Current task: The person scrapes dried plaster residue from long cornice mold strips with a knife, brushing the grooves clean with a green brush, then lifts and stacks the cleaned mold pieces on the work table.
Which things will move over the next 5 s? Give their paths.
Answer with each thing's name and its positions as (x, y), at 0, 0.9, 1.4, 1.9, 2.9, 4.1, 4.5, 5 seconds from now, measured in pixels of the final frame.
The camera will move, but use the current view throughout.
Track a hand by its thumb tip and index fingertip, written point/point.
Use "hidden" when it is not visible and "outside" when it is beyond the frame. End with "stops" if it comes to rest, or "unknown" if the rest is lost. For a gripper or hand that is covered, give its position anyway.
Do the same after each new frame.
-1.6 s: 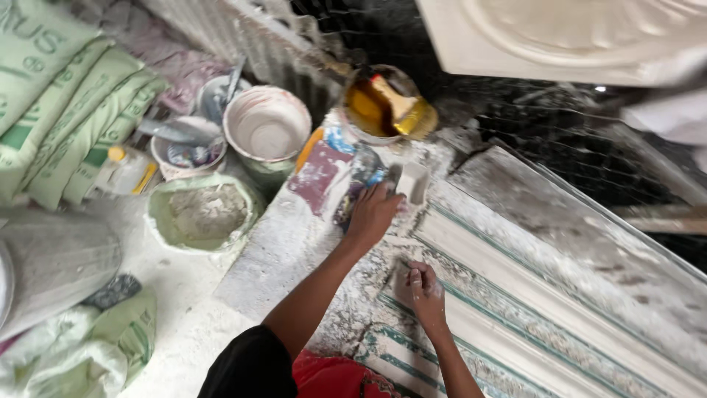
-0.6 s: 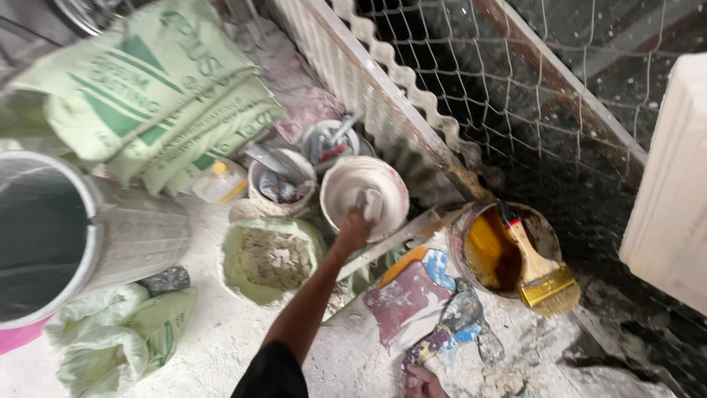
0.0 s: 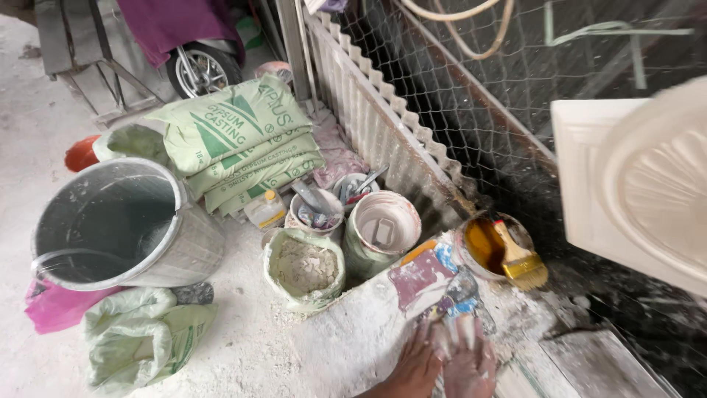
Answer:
green hand brush: hidden outside outside outside (457, 351) (460, 339) (523, 353) (553, 397)
left hand: (442, 368)/(440, 348) outside outside outside (451, 367)/(440, 352) (467, 347)/(454, 344) (510, 356)/(537, 342) outside
right hand: (481, 341)/(469, 320) outside outside outside outside outside outside outside

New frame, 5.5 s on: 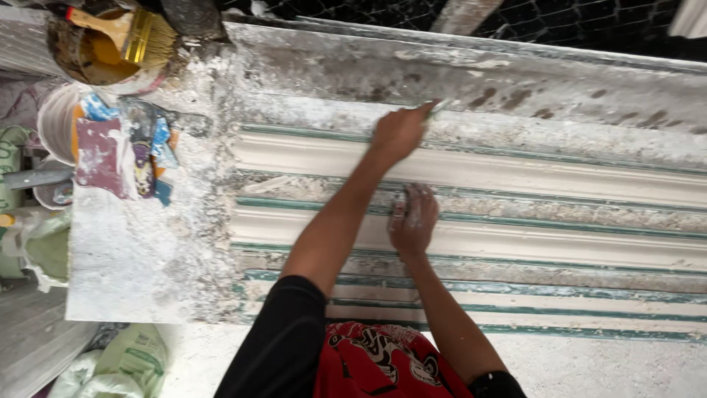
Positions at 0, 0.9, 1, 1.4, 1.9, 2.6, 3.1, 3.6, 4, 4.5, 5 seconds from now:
green hand brush: (429, 109) (386, 119) (262, 129) (434, 165) (388, 209) (371, 182) (477, 204) (363, 210) (234, 170) (197, 236) (234, 246)
left hand: (415, 125)/(425, 103) (374, 116)/(363, 119) (273, 122)/(243, 112) (420, 169)/(410, 149) (368, 198)/(356, 171) (367, 191)/(348, 165) (460, 206)/(452, 172) (362, 221)/(357, 214) (226, 182)/(215, 159) (207, 241)/(197, 223) (266, 270)/(257, 250)
right hand: (401, 200)/(407, 188) (487, 194)/(503, 175) (483, 195)/(499, 175) (504, 197)/(519, 176) (471, 196)/(478, 176) (502, 192)/(511, 174) (521, 206)/(527, 190) (498, 202)/(504, 188) (447, 240)/(455, 219) (398, 274)/(408, 255) (411, 296)/(423, 278)

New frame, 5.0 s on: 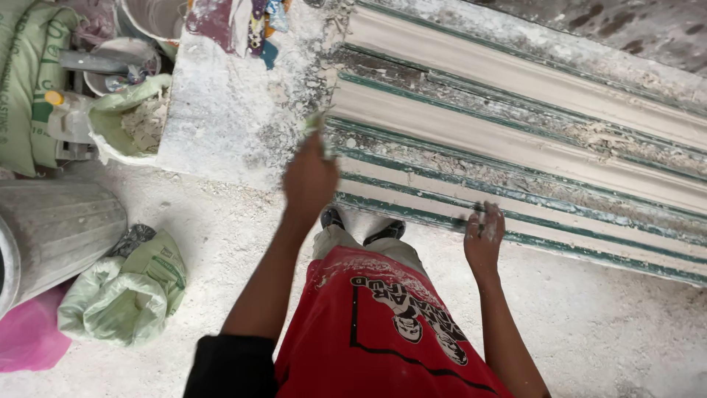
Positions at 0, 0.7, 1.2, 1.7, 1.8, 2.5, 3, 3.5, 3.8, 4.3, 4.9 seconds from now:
green hand brush: (318, 133) (377, 189) (365, 163) (311, 114) (385, 145) (534, 193) (380, 194) (489, 206) (440, 202) (504, 202) (655, 231)
left hand: (349, 159)/(341, 140) (396, 213)/(391, 177) (391, 187)/(387, 158) (327, 119)/(297, 88) (409, 160)/(385, 129) (545, 194)/(525, 168) (402, 189)/(377, 172) (484, 214)/(473, 181) (461, 228)/(441, 195) (509, 212)/(508, 177) (665, 232)/(645, 201)
right hand: (473, 215)/(484, 202) (467, 243)/(464, 240) (478, 239)/(468, 250) (525, 271)/(523, 266) (516, 262)/(512, 259) (579, 229)/(567, 234) (557, 264)/(543, 262) (577, 288)/(564, 280) (563, 298)/(540, 287) (610, 289)/(588, 280) (686, 271)/(655, 268)

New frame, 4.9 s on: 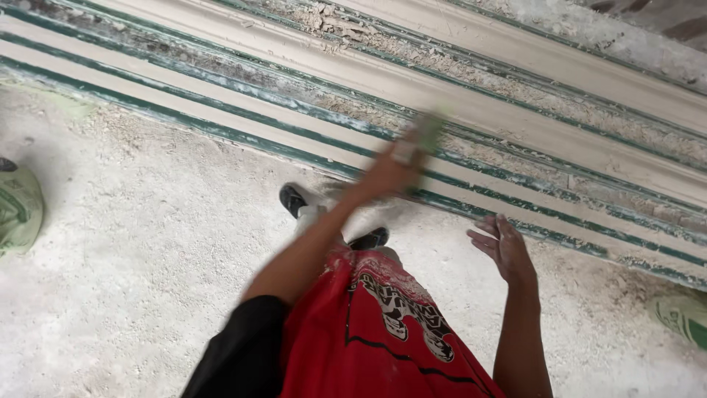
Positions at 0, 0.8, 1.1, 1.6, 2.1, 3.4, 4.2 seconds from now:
green hand brush: (418, 146) (232, 45) (356, 109) (228, 26) outside outside outside
left hand: (415, 142)/(414, 113) (223, 48)/(213, 17) (365, 110)/(346, 83) (233, 18)/(216, 2) outside outside outside
right hand: (502, 217)/(483, 219) (467, 153)/(473, 142) (432, 132)/(444, 118) (427, 135)/(437, 113) (429, 136)/(445, 121) (455, 88)/(470, 79) (453, 92)/(466, 78)

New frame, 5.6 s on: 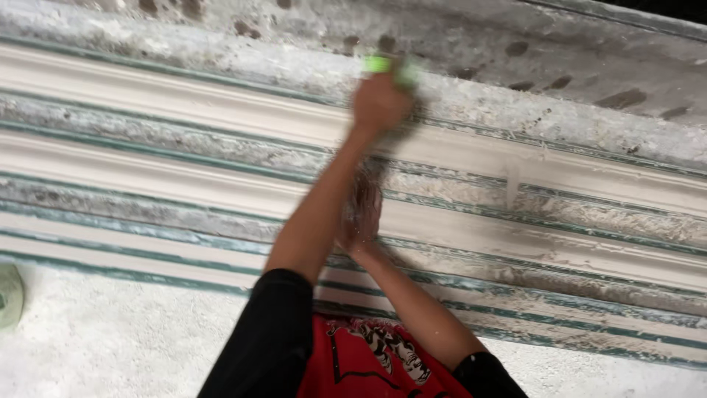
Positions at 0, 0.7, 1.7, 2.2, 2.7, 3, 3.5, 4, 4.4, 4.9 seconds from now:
green hand brush: (391, 75) (443, 117) (342, 87) (450, 142) (477, 185) (234, 159) (307, 159) (403, 201) (433, 266) (242, 252)
left hand: (404, 81)/(389, 44) (451, 102)/(432, 81) (334, 83)/(336, 74) (432, 146)/(429, 116) (457, 173)/(451, 143) (254, 140)/(266, 134) (301, 176)/(297, 152) (376, 219)/(361, 184) (423, 255)/(419, 227) (266, 253)/(241, 228)
right hand: (335, 198)/(353, 171) (550, 117)/(549, 102) (596, 139)/(587, 141) (515, 114)/(506, 97) (486, 128)/(488, 108) (518, 171)/(524, 155) (535, 205)/(532, 198) (508, 224)/(518, 200) (502, 269)/(519, 253) (522, 333)/(502, 322)

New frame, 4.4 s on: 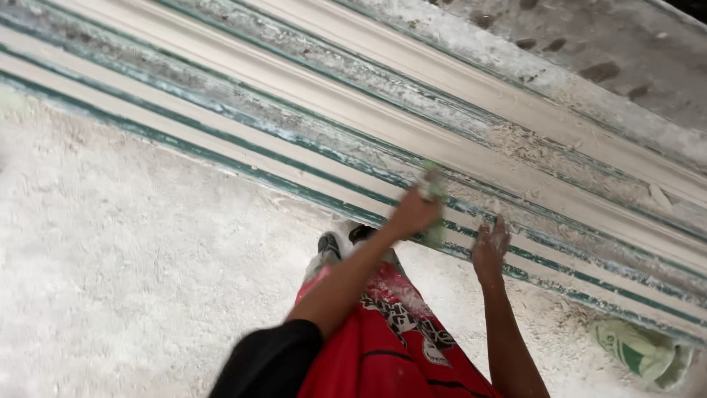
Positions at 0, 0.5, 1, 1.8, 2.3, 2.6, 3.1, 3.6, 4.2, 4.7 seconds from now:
green hand brush: (430, 199) (256, 150) (386, 204) (533, 269) (518, 244) (481, 198) (543, 249) (482, 210) (480, 179) (340, 85)
left hand: (423, 185)/(423, 162) (278, 155)/(259, 126) (376, 216)/(391, 206) (517, 270)/(526, 246) (507, 251)/(504, 221) (462, 209)/(470, 173) (531, 241)/(518, 214) (486, 221)/(468, 192) (482, 175)/(467, 148) (364, 86)/(351, 73)
right hand: (486, 226)/(501, 216) (496, 291)/(477, 286) (515, 295)/(502, 289) (550, 294)/(526, 284) (532, 297)/(518, 297) (547, 291)/(542, 292) (556, 240)/(561, 227) (556, 238)/(563, 226) (561, 224)/(558, 225) (594, 211)/(603, 204)

